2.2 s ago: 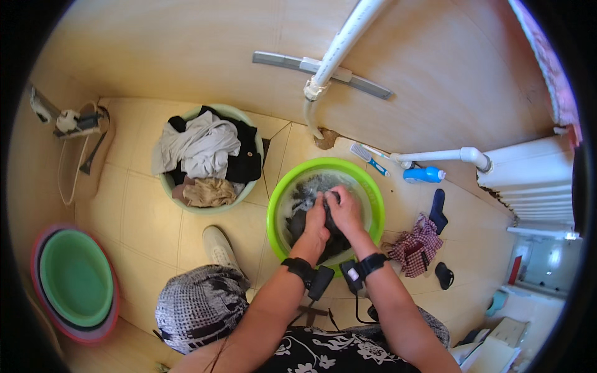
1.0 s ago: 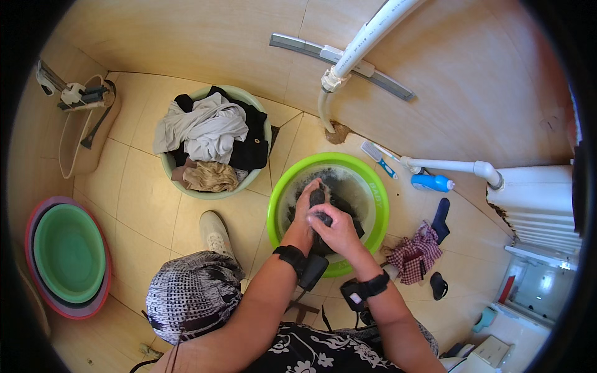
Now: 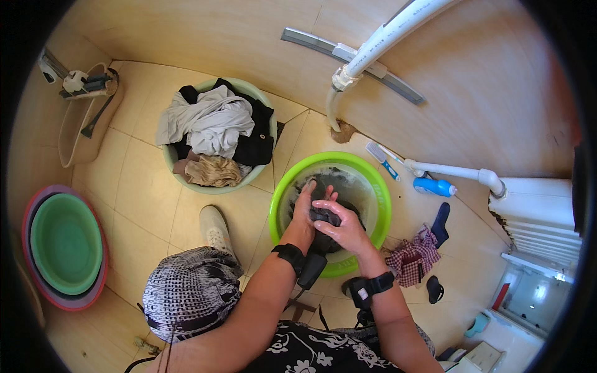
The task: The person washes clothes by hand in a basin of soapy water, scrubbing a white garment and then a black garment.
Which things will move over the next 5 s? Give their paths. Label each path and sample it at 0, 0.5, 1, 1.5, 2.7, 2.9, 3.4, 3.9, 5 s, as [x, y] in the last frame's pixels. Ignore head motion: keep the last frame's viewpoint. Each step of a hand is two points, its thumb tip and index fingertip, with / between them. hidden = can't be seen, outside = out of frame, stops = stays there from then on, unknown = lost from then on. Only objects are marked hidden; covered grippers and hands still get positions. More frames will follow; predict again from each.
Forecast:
black garment: [326, 224] [333, 216] [326, 221] [351, 230] [371, 259] [371, 265] [379, 259] [389, 263] [405, 241]
left hand: [312, 181]/[324, 184] [310, 183]/[314, 184] [311, 178]/[323, 182] [339, 177]/[351, 185] [311, 175]/[325, 171] [299, 161]/[322, 171] [357, 216]/[357, 203] [359, 195]/[361, 183] [364, 217]/[359, 192]
right hand: [319, 221]/[318, 203] [357, 189]/[361, 188] [320, 217]/[322, 204] [357, 204]/[361, 205] [425, 263]/[408, 260] [434, 270]/[423, 272] [442, 276]/[447, 264] [444, 246]/[430, 230] [469, 240]/[463, 225]

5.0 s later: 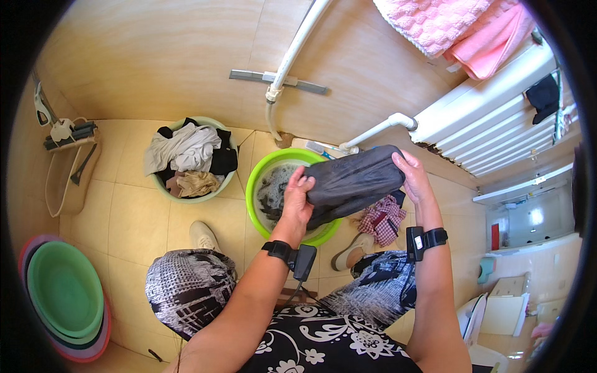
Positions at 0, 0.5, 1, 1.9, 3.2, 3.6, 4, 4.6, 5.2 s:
black garment: [352, 182] [330, 200] [295, 182] [336, 197] [297, 232] [300, 223] [299, 219] stops
left hand: [315, 179]/[306, 167] [326, 181]/[317, 159] [275, 131]/[281, 132] [320, 206]/[322, 193] [284, 208]/[276, 206] [288, 200]/[281, 201] [283, 200]/[272, 196] [284, 188]/[291, 193] [275, 187]/[274, 190]
right hand: [395, 154]/[387, 150] [339, 169]/[333, 163] [326, 207]/[324, 200] [384, 160]/[357, 159] [304, 224]/[297, 217] [307, 200]/[308, 197] [303, 195]/[308, 186] [288, 192]/[294, 188] [301, 190]/[300, 183]

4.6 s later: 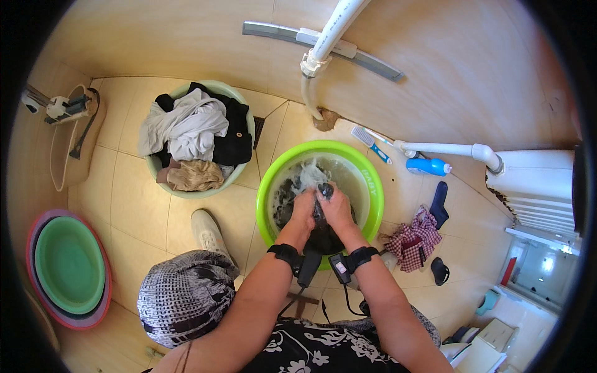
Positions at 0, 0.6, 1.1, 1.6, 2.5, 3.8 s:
black garment: [322, 228] [321, 220] [327, 225] [327, 219] [321, 220] [325, 215]
left hand: [314, 183]/[322, 189] [303, 179]/[303, 178] [316, 181]/[322, 187] [305, 184]/[307, 186] [308, 186]/[297, 189] [307, 187]/[294, 183]
right hand: [318, 190]/[326, 184] [334, 188]/[336, 176] [321, 189]/[328, 185] [340, 191]/[347, 180] [329, 193]/[342, 182] [337, 184]/[346, 181]

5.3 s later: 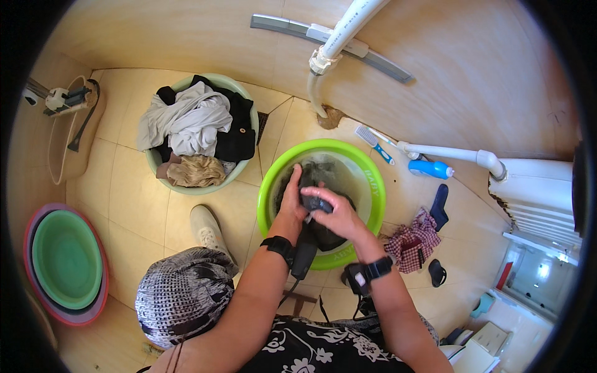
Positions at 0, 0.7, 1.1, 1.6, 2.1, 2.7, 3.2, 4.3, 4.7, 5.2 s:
black garment: [323, 219] [319, 220] [325, 220] [334, 211] [320, 218] [331, 211] [322, 219] [343, 218] [330, 218] [323, 227]
left hand: [302, 166]/[315, 168] [311, 188]/[299, 185] [311, 170]/[317, 170] [318, 171]/[316, 176] [305, 171]/[317, 176] [316, 177]/[313, 177] [316, 174]/[323, 172] [325, 178]/[333, 184] [314, 193]/[301, 184] [322, 182]/[328, 181]
right hand: [318, 211]/[310, 189] [328, 198]/[335, 185] [317, 210]/[309, 194] [347, 177]/[352, 178] [315, 208]/[312, 189] [347, 180]/[352, 181] [314, 212]/[316, 200] [357, 185]/[356, 188] [343, 193]/[349, 184] [317, 197]/[324, 192]

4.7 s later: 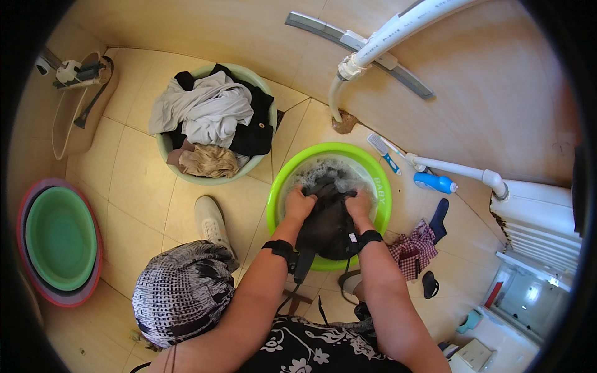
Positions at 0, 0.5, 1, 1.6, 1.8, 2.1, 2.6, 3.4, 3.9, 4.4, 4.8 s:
black garment: [328, 222] [324, 229] [320, 222] [321, 230] [340, 222] [321, 223] [325, 220] [325, 221] [333, 226] [327, 225] [318, 233]
left hand: [316, 196]/[303, 186] [325, 185]/[331, 185] [313, 193]/[300, 189] [321, 180]/[327, 183] [331, 179]/[336, 186] [313, 192]/[301, 190] [319, 176]/[326, 182] [311, 176]/[309, 173] [336, 184]/[334, 192] [323, 193]/[316, 185] [316, 184]/[321, 188]
right hand: [343, 198]/[349, 189] [321, 200]/[327, 196] [337, 202]/[347, 188] [319, 196]/[326, 192] [350, 185]/[346, 188] [339, 199]/[347, 190] [312, 205]/[317, 195] [329, 204]/[331, 183] [342, 191]/[342, 194] [344, 196]/[346, 185] [316, 197]/[319, 192]

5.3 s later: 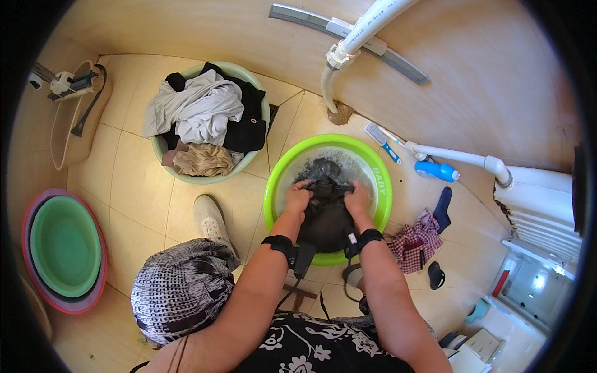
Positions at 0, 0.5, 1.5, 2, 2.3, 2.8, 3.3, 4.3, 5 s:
black garment: [326, 214] [338, 222] [349, 222] [349, 234] [352, 228] [356, 211] [357, 227] [384, 239] [354, 229]
left hand: [311, 188]/[306, 180] [335, 185]/[342, 184] [359, 188]/[375, 192] [370, 221]/[370, 222] [378, 225]/[374, 223] [372, 219]/[362, 220] [364, 221]/[367, 197] [314, 202]/[329, 180] [373, 192]/[379, 198]
right hand: [346, 190]/[353, 181] [338, 178]/[343, 180] [365, 185]/[365, 180] [359, 191]/[356, 191] [347, 174]/[349, 184] [342, 181]/[353, 185] [384, 215]/[379, 208] [469, 245]/[464, 232] [366, 243]/[365, 231]

